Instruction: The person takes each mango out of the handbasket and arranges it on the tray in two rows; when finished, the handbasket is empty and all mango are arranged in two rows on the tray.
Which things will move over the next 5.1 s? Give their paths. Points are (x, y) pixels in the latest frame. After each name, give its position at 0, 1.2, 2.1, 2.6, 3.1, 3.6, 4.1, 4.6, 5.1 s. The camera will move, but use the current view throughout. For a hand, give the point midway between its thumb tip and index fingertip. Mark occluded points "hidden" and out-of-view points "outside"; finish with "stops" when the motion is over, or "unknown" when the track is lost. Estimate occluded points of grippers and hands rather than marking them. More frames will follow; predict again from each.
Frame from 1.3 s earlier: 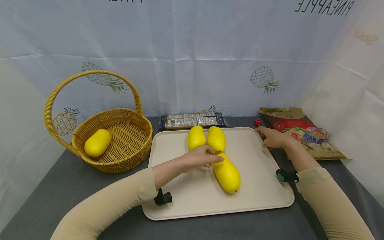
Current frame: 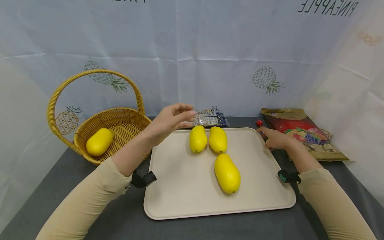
yellow mango: (100, 142) (100, 142) (100, 142) (100, 142) (100, 142) (106, 142) (108, 142) (112, 139) (119, 135)
left hand: (194, 110) (126, 88) (106, 96) (99, 104) (103, 115) (113, 126) (114, 137) (118, 133) (124, 127)

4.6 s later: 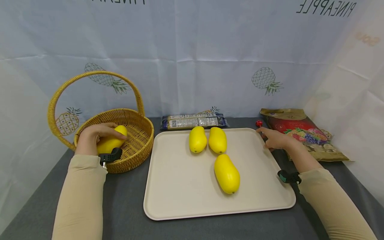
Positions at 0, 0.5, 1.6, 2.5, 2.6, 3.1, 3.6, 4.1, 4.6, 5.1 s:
yellow mango: (112, 140) (119, 136) (166, 119) (189, 147) (190, 149) (194, 161) (199, 170) (202, 174) (202, 175) hidden
left hand: (118, 133) (123, 128) (171, 113) (196, 136) (197, 139) (202, 153) (206, 162) (209, 167) (207, 167) unknown

